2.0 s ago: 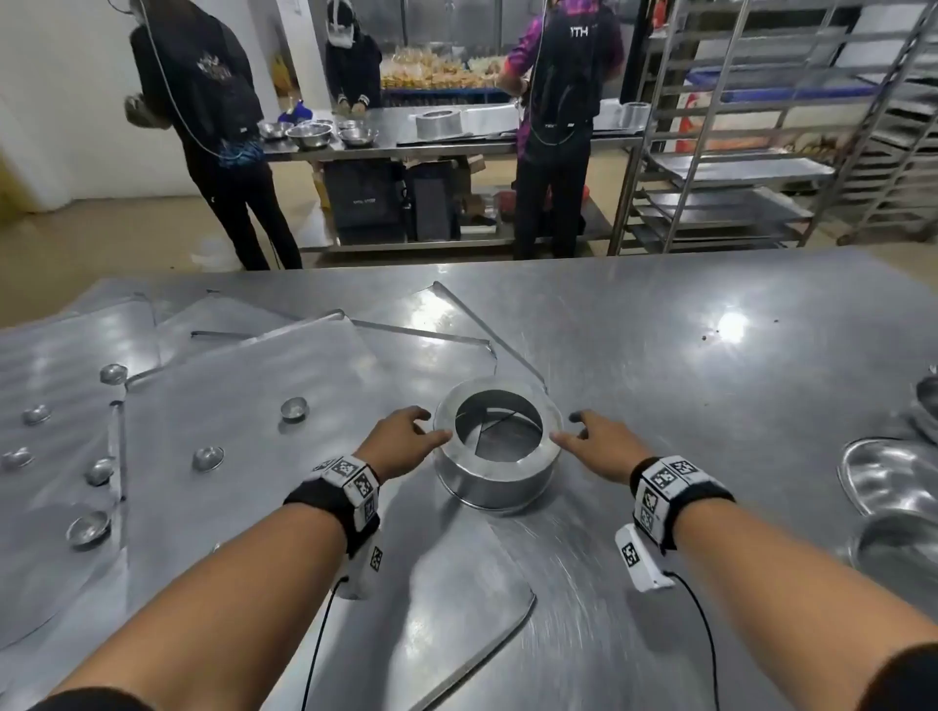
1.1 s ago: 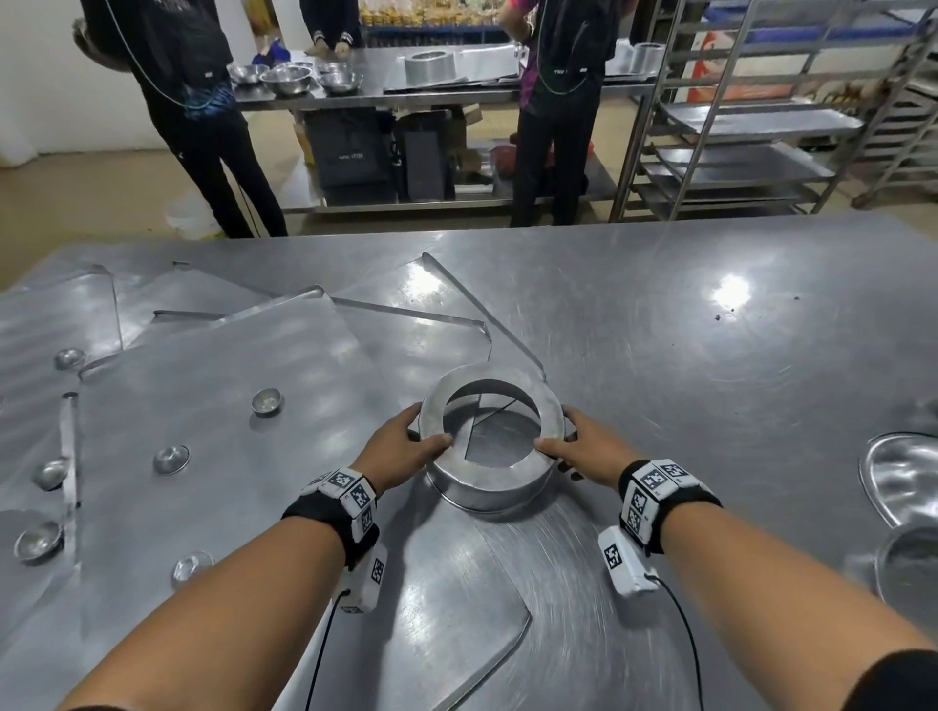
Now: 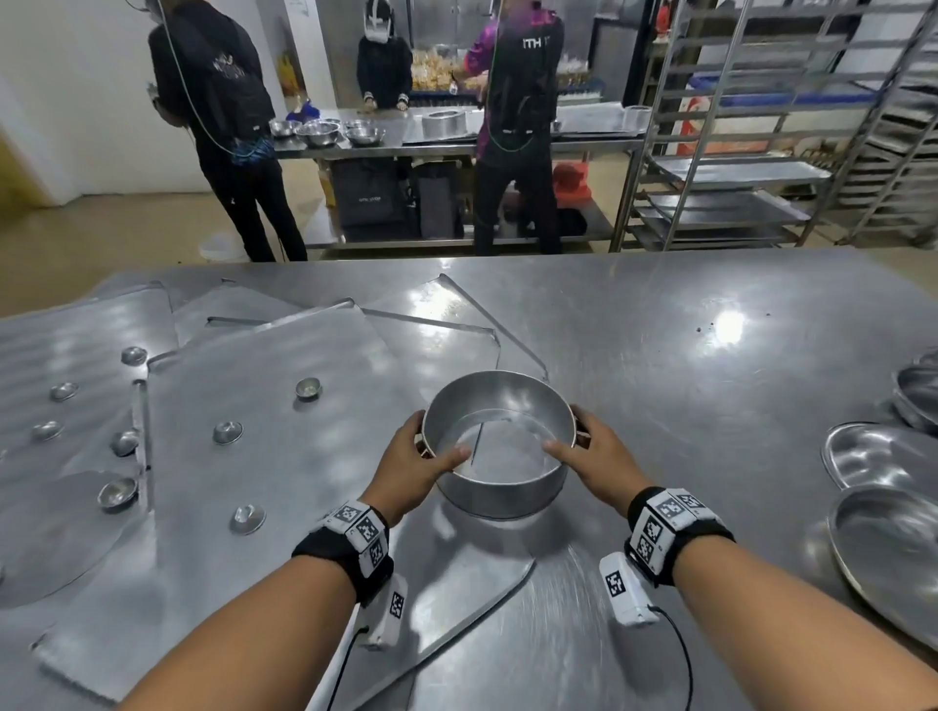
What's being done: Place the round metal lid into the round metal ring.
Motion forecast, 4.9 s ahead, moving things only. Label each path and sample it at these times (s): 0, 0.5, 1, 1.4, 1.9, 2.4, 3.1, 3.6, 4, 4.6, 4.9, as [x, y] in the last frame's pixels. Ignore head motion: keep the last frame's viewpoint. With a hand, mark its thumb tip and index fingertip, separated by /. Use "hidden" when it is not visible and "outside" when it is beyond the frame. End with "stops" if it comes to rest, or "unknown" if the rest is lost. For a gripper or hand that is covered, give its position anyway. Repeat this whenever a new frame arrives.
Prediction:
round metal ring pan: [498, 443] [515, 479] [518, 496] stops
flat round metal lid: [56, 535] [56, 535] [56, 535] [56, 535] [56, 535] [56, 535] [56, 535] [56, 535] [62, 537] [8, 527] outside
small metal bowl: [117, 494] [117, 494] [117, 494] [117, 494] [117, 494] [115, 490] [161, 446] [171, 444] [178, 442] stops
left hand: [468, 451]/[450, 416] [475, 501]/[456, 454] [465, 476]/[433, 439] [304, 467]/[302, 474] [7, 545]/[0, 551] outside outside outside outside outside outside
right hand: [543, 444]/[553, 412] [565, 505]/[569, 454] [552, 471]/[573, 436] [375, 454]/[387, 446] [111, 508]/[134, 496] [88, 505]/[115, 467] [141, 458]/[169, 435] [110, 457]/[141, 430] [94, 508]/[119, 486] [43, 483]/[79, 476] [28, 423]/[41, 451]

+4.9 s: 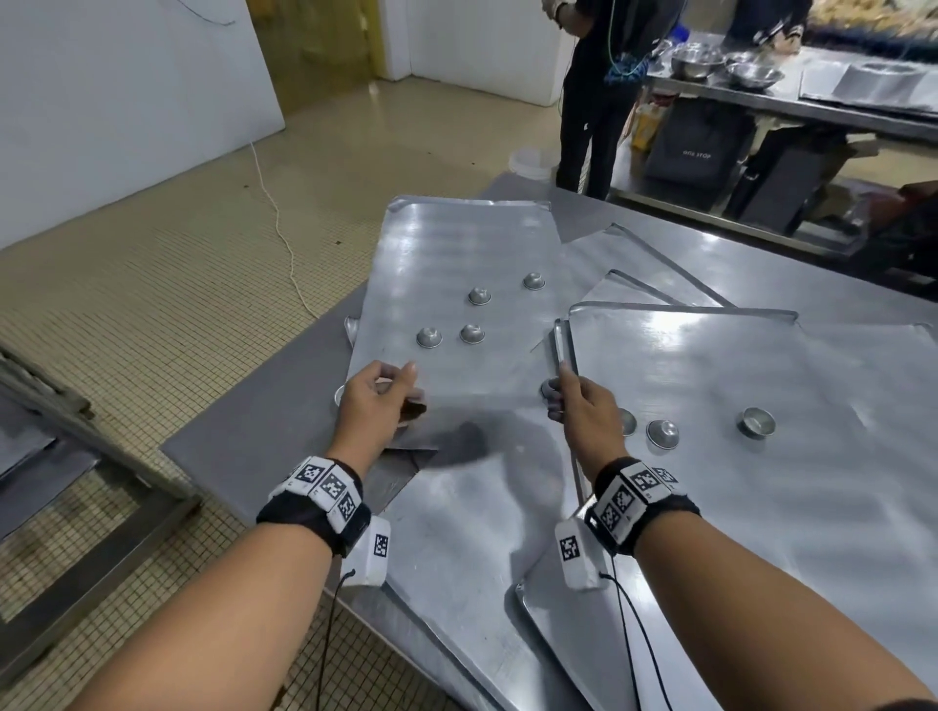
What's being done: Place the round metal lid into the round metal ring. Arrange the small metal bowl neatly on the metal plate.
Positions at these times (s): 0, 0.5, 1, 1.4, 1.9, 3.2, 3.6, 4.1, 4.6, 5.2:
flat round metal lid: [481, 403] [510, 445] [814, 551] outside outside outside outside outside outside outside
left hand: [416, 367]/[407, 383] [454, 426]/[445, 399] [709, 491]/[690, 448] outside outside outside outside outside outside outside
right hand: [558, 366]/[547, 394] [567, 445]/[573, 415] [871, 548]/[884, 505] outside outside outside outside outside outside outside

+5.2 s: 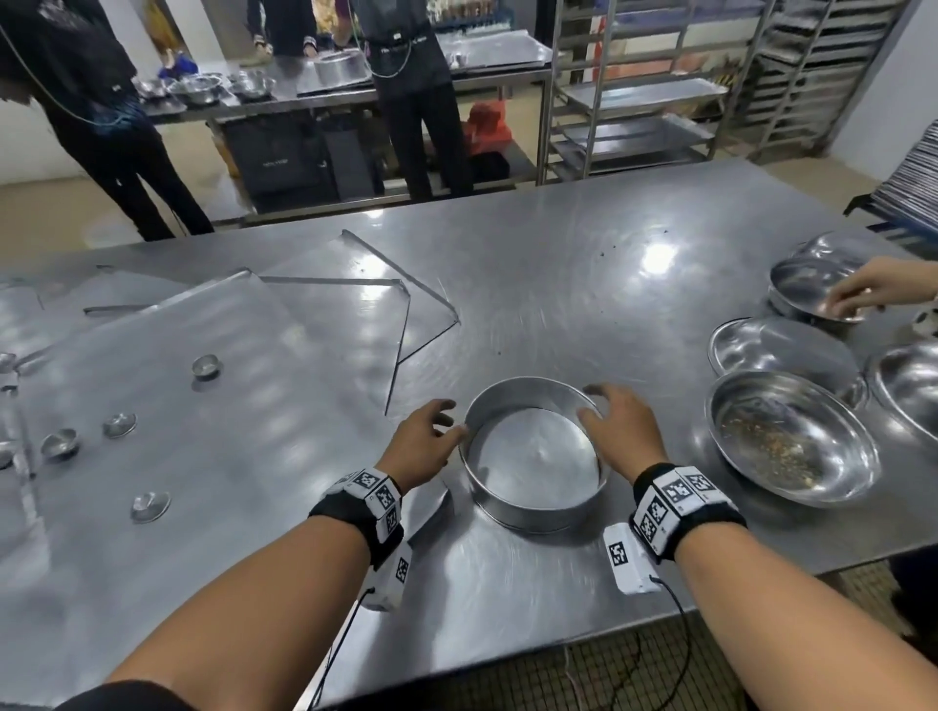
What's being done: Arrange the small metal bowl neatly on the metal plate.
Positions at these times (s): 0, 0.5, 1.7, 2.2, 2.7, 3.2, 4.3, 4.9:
small metal bowl: [60, 444] [60, 444] [60, 444] [63, 442] [81, 479] [71, 513] [107, 510] [108, 512]
small metal bowl: [150, 506] [150, 506] [153, 501] [160, 499] [161, 495] [160, 490] [173, 488] [175, 489]
left hand: [467, 424]/[457, 402] [329, 449]/[329, 451] [54, 463]/[42, 442] [76, 451]/[62, 444] [88, 493]/[84, 475] [76, 528]/[78, 499] [108, 506]/[110, 469] [121, 440]/[103, 407]
right hand: [582, 409]/[581, 392] [408, 398]/[411, 386] [133, 516]/[138, 482] [134, 516]/[146, 494] [131, 507]/[155, 477] [132, 503]/[152, 474] [144, 487]/[172, 454] [203, 388]/[223, 359]

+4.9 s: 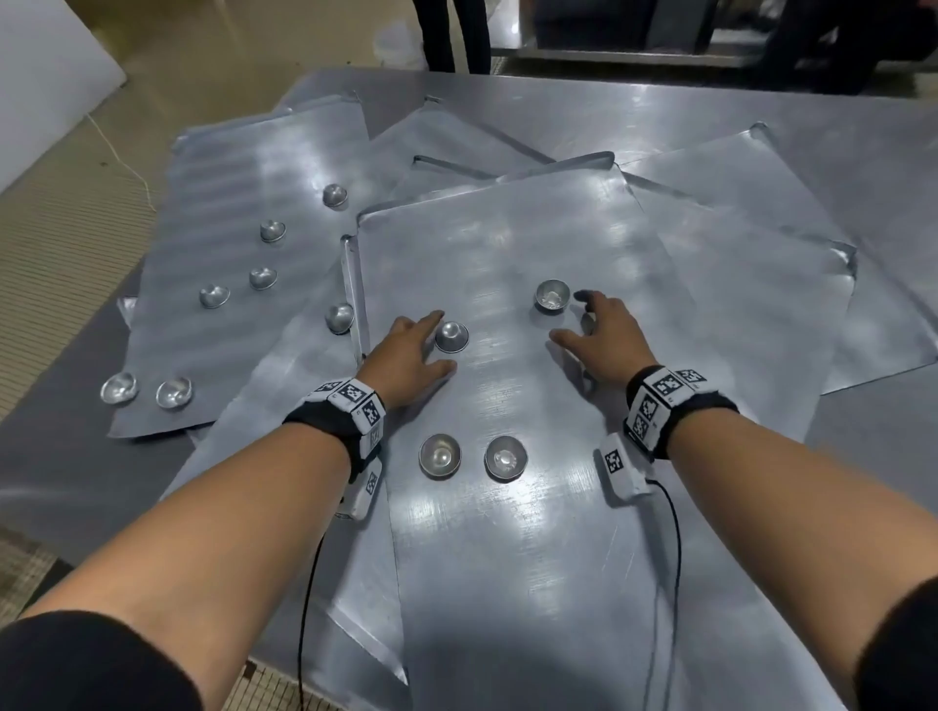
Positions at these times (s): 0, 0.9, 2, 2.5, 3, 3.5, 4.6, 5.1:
small metal bowl: [451, 337] [446, 355] [452, 376] [436, 448] [428, 462] [291, 482] [212, 466] [210, 471]
small metal bowl: [551, 296] [536, 351] [534, 433] [507, 448] [499, 458] [361, 462] [271, 457] [269, 457]
left hand: [454, 362]/[438, 309] [462, 373]/[456, 334] [463, 398]/[450, 369] [442, 476]/[445, 431] [435, 487]/[432, 448] [299, 511]/[286, 485] [194, 477]/[212, 426] [182, 404]/[186, 370]
right hand: [552, 333]/[577, 295] [526, 374]/[539, 326] [510, 456]/[529, 408] [484, 477]/[501, 426] [483, 486]/[496, 443] [349, 488]/[355, 459] [239, 448]/[280, 406] [324, 328]/[336, 296]

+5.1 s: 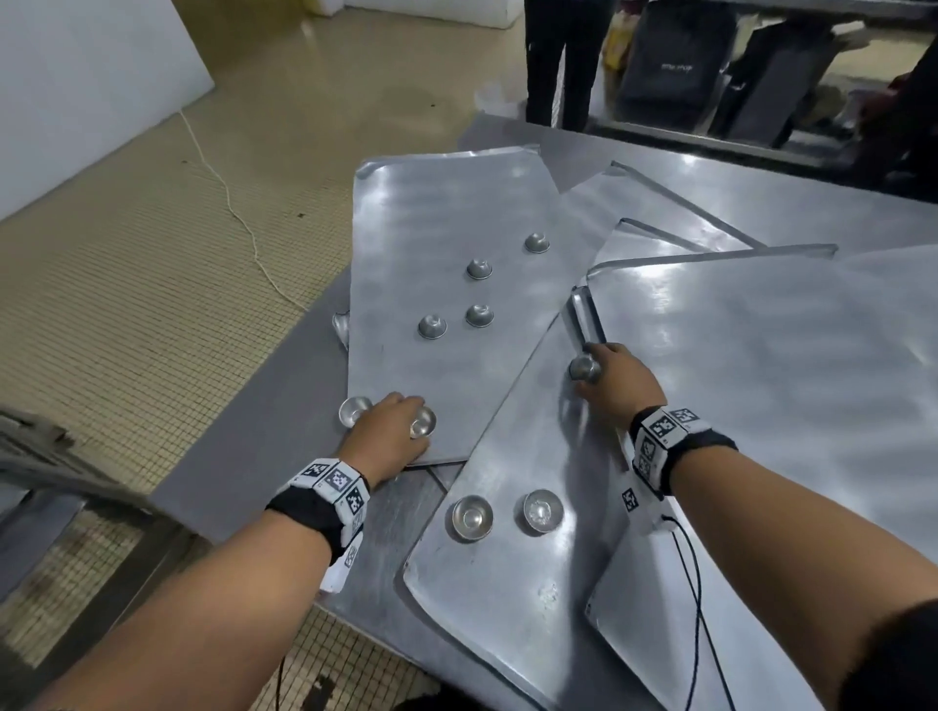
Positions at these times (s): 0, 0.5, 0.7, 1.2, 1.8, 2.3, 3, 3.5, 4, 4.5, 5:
small metal bowl: [421, 422] [450, 417] [448, 418] [447, 427] [473, 509] [455, 495] [454, 499] [454, 499] [454, 499] hidden hidden
small metal bowl: [583, 368] [568, 377] [558, 399] [554, 410] [550, 493] [530, 489] [526, 485] [524, 486] [523, 487] [523, 488] [519, 469]
small metal bowl: [353, 412] [353, 412] [353, 412] [353, 412] [353, 412] [353, 412] [360, 409] [384, 414] [450, 475] [458, 492] [455, 465]
left hand: [427, 439]/[422, 402] [460, 433]/[451, 401] [457, 436]/[449, 403] [458, 447]/[449, 415] [482, 537]/[483, 490] [465, 525]/[463, 480] [375, 422]/[356, 380] [397, 434]/[384, 406] [466, 500]/[464, 456] [470, 515]/[472, 462] [467, 483]/[467, 441]
right hand: [581, 380]/[585, 348] [563, 388]/[569, 360] [550, 413]/[560, 391] [546, 419]/[555, 389] [538, 518]/[543, 476] [516, 518]/[521, 465] [513, 513]/[517, 468] [510, 514]/[516, 477] [508, 513]/[512, 484] [507, 512]/[513, 484] [508, 488]/[517, 478]

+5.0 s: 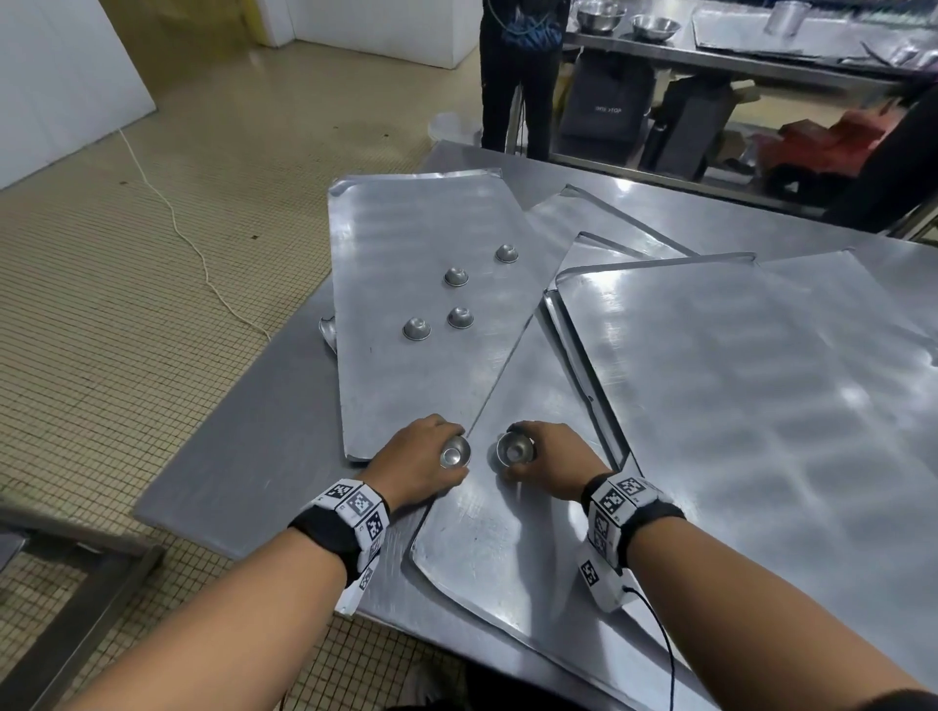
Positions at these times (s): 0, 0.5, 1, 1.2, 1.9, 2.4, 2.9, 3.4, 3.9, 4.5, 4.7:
small metal bowl: [514, 449] [479, 386] [468, 385] [468, 382] [468, 382] [468, 382] [468, 382] [468, 382] [468, 382] hidden hidden
small metal bowl: [453, 452] [413, 405] [404, 397] [403, 391] [403, 391] [403, 391] [403, 391] [403, 391] [403, 391] hidden hidden
small metal bowl: [416, 328] [416, 328] [416, 328] [416, 328] [415, 327] [411, 324] [403, 326] [405, 332] [409, 339] [401, 385] [401, 382]
small metal bowl: [460, 317] [460, 317] [460, 317] [460, 317] [460, 316] [470, 324] [472, 329] [475, 337] [473, 343] [473, 382] [469, 383]
left hand: [467, 465]/[463, 429] [429, 415]/[418, 384] [426, 375]/[408, 347] [416, 347]/[410, 322] [414, 336]/[421, 320] [417, 333]/[414, 317] [403, 336]/[404, 321] [408, 344]/[412, 317] [419, 353]/[419, 337] [402, 404]/[419, 377] [401, 402]/[417, 373]
right hand: [506, 466]/[513, 457] [472, 402]/[476, 397] [459, 370]/[470, 348] [469, 332]/[482, 320] [459, 325]/[463, 301] [466, 323]/[477, 312] [462, 329]/[473, 317] [467, 342]/[478, 331] [454, 353]/[471, 340] [462, 391]/[471, 370] [459, 392]/[466, 373]

